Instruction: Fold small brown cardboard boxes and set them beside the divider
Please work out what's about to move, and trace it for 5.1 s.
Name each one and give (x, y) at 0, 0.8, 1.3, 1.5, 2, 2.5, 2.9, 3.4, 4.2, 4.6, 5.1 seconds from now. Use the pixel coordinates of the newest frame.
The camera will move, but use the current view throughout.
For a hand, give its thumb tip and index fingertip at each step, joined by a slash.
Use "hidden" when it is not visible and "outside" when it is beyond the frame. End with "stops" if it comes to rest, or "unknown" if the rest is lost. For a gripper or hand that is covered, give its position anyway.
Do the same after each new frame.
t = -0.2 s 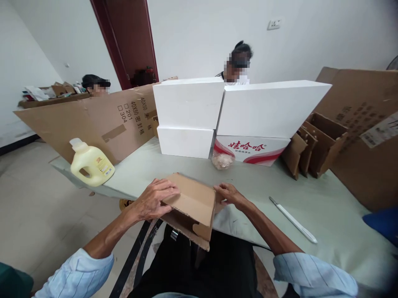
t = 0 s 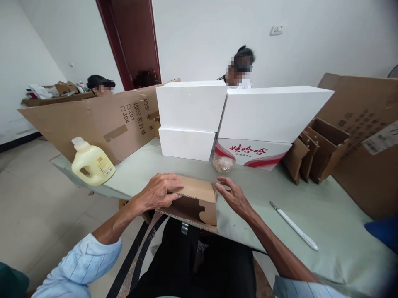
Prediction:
small brown cardboard box: (190, 201) (193, 178) (194, 188) (194, 189) (196, 190) (195, 192) (195, 192) (196, 193) (201, 192) stops
left hand: (178, 193)/(184, 191) (176, 191)/(185, 166) (179, 194)/(184, 171) (178, 181)/(183, 171) (184, 197)/(185, 175) (181, 193)/(188, 182) (181, 191)/(189, 181) (187, 201)/(190, 183) (186, 204)/(192, 182) stops
right hand: (214, 183)/(214, 182) (208, 167)/(206, 168) (215, 169)/(213, 177) (214, 172)/(212, 179) (215, 183)/(210, 182) (202, 195)/(205, 190) (204, 189)/(205, 192) (207, 188)/(208, 193) (230, 162)/(230, 166) (226, 162)/(227, 163) (226, 162)/(228, 162)

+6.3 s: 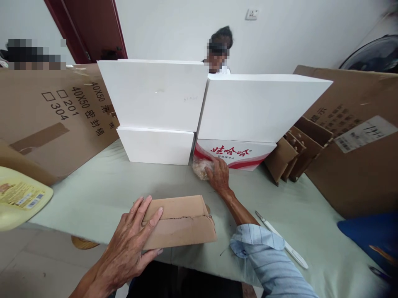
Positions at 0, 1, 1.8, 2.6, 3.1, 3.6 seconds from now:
small brown cardboard box: (177, 222) (176, 218) (168, 248) (166, 234) (172, 254) (174, 259)
left hand: (152, 237)/(163, 208) (155, 239)/(162, 203) (135, 233)/(149, 217) (144, 236)/(156, 224) outside/(122, 248) (123, 264)/(104, 251)
right hand: (207, 167)/(209, 157) (206, 166)/(207, 154) (208, 261)/(205, 245) (195, 254)/(187, 246) (205, 269)/(206, 249) (214, 273)/(233, 268)

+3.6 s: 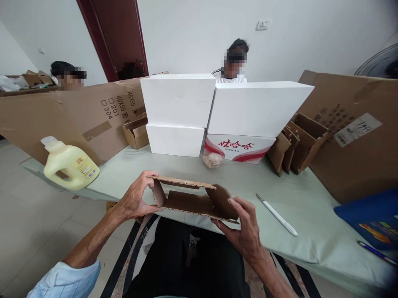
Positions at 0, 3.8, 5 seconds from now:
left hand: (160, 203)/(152, 190) (138, 142)/(130, 132) (140, 138)/(137, 136)

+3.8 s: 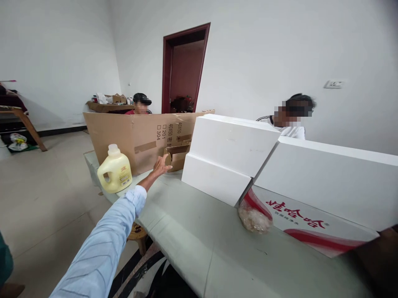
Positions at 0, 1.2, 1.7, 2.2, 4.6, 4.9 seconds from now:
small brown cardboard box: (178, 158) (177, 159) (165, 169) (180, 212) outside (223, 285)
left hand: (172, 167)/(167, 156) (174, 164)/(172, 161) (156, 178)/(154, 174) (152, 227)/(155, 226) (184, 263)/(202, 252) (192, 256)/(208, 243)

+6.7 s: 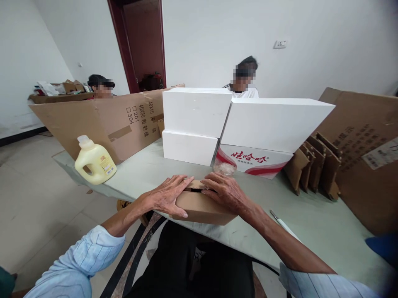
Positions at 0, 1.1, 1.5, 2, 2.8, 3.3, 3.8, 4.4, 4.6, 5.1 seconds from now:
left hand: (185, 216)/(195, 178) (183, 219)/(197, 191) (183, 221)/(199, 192) (181, 220)/(200, 192) (179, 219)/(199, 194) (180, 217)/(199, 193) (180, 219)/(199, 192) (183, 211)/(188, 192) (183, 201)/(193, 187) (178, 203)/(193, 194)
right hand: (204, 188)/(200, 186) (207, 177)/(206, 186) (214, 168)/(214, 176) (236, 157)/(234, 161) (221, 175)/(222, 173) (223, 172)/(225, 169) (223, 170)/(225, 166) (238, 211)/(237, 202) (227, 214)/(229, 209) (224, 225)/(211, 214)

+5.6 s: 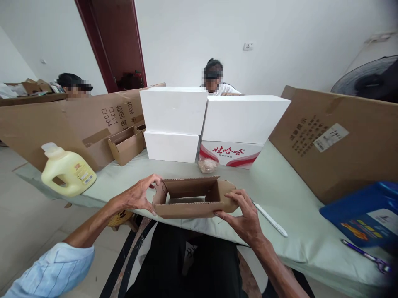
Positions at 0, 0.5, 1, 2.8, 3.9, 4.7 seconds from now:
small brown cardboard box: (193, 198) (195, 193) (364, 180) (270, 149) stops
crumpled ball of clear tape: (208, 165) (208, 165) (208, 165) (208, 165) (199, 189) (203, 184)
left hand: (157, 212)/(157, 189) (169, 184)/(153, 174) (170, 183)/(167, 177) (177, 197)/(177, 193) (193, 175)/(192, 175) (186, 174)/(192, 178)
right hand: (216, 208)/(222, 196) (215, 207)/(217, 209) (330, 220)/(327, 233) (208, 161)/(212, 164) (210, 176)/(213, 190) (216, 171)/(218, 185)

